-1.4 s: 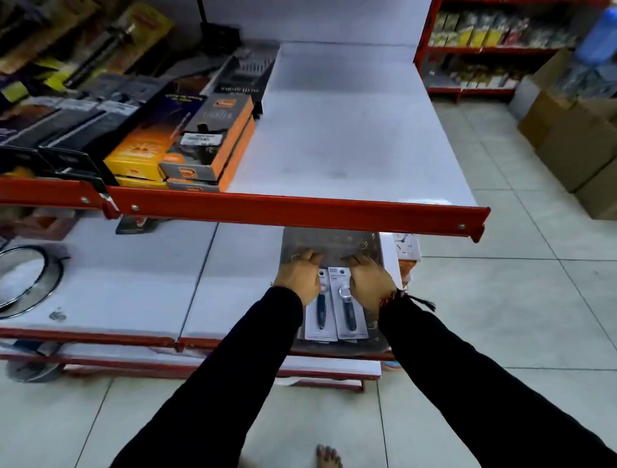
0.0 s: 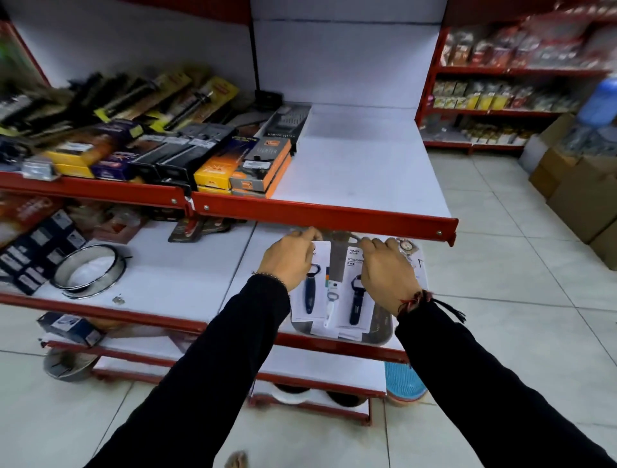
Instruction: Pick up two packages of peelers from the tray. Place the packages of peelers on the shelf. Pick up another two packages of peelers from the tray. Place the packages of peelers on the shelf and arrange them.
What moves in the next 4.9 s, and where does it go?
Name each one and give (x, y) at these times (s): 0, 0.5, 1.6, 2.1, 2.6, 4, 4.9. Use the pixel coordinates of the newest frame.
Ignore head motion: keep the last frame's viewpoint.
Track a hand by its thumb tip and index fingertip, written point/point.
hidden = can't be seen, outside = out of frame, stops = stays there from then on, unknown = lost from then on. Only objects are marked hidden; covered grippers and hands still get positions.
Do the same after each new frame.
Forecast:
packaged dark-handled peeler: (310, 283) (303, 171) (306, 192) (301, 180) stops
packaged dark-handled peeler: (357, 292) (369, 175) (341, 192) stops
packaged white-handled peeler: (330, 311) (330, 311) (330, 311) (330, 311) (328, 308) (319, 289) (386, 161)
packaged white-handled peeler: hidden (352, 308) (352, 308) (352, 308) (352, 307) (368, 295) (440, 153)
left hand: (308, 243)/(318, 237) (297, 107)/(310, 102) (310, 156)/(310, 162) (332, 195)/(335, 185) (332, 277)/(334, 272) (310, 257)/(317, 247) (385, 122)/(386, 104)
right hand: (376, 264)/(365, 243) (397, 119)/(388, 109) (345, 160)/(342, 149) (368, 207)/(361, 201) (364, 289)/(360, 282) (381, 267)/(371, 251) (455, 114)/(443, 111)

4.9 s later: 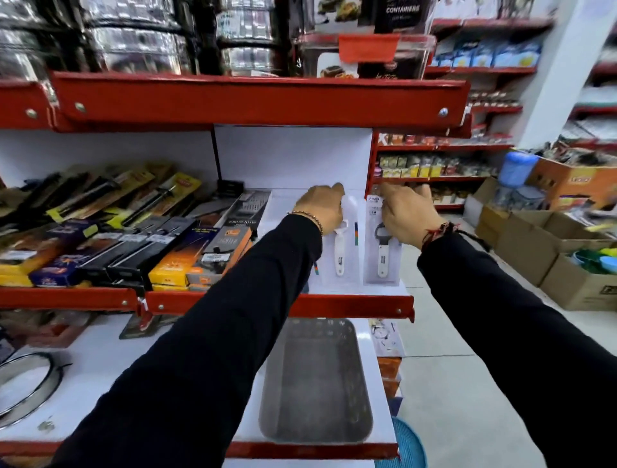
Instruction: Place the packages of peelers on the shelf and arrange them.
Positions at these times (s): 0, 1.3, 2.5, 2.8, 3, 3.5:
packaged white-handled peeler: (340, 246) (327, 279) (335, 275) (339, 276) (347, 276) (339, 275)
packaged white-handled peeler: (383, 245) (357, 291) (357, 291) (372, 282) (376, 282) (367, 281)
left hand: (334, 214)/(334, 198) (264, 268)/(269, 261) (284, 263)/(284, 253) (331, 267)/(332, 255) (344, 278)/(342, 265) (334, 277)/(335, 265)
right hand: (391, 206)/(381, 203) (322, 264)/(310, 252) (338, 262)/(329, 247) (372, 271)/(363, 260) (376, 278)/(364, 266) (366, 278)/(357, 265)

